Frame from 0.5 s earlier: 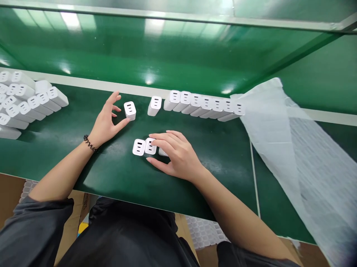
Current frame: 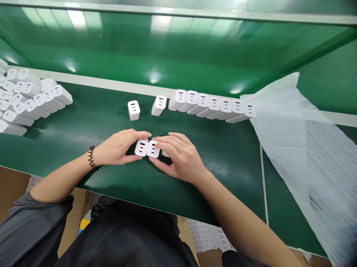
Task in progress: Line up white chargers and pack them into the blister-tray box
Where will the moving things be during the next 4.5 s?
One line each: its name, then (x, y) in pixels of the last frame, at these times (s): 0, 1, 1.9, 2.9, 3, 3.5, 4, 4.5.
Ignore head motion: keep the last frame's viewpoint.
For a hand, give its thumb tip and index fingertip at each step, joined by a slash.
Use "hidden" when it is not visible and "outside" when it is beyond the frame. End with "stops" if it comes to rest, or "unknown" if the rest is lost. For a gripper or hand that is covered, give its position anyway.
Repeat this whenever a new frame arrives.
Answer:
white charger: (142, 148) (119, 113) stops
white charger: (153, 149) (153, 148) (149, 151) (148, 150) (148, 151) (147, 149) stops
white charger: (166, 154) (166, 154) (161, 151) (160, 150) (160, 151) (161, 149) stops
left hand: (143, 157)/(151, 138) (141, 146)/(146, 122) (147, 158)/(152, 143) (147, 158)/(154, 143) (148, 157)/(155, 143) (147, 154)/(154, 142) (145, 157)/(152, 138) (145, 155)/(151, 138)
right hand: (152, 155)/(153, 147) (150, 157)/(151, 144) (154, 156)/(150, 141) (153, 157)/(149, 137) (153, 156)/(150, 136) (154, 154)/(152, 136) (155, 159)/(154, 134) (176, 105)/(181, 83)

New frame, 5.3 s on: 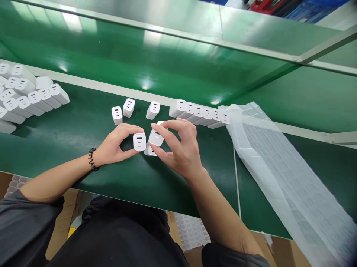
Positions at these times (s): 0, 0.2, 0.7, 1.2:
white charger: (157, 135) (157, 134) (174, 104) (167, 109)
left hand: (140, 148)/(144, 133) (140, 148)/(144, 132) (139, 150)/(146, 135) (141, 156)/(146, 134)
right hand: (155, 139)/(150, 125) (155, 138)/(150, 124) (169, 108)/(172, 96) (166, 122)/(166, 110)

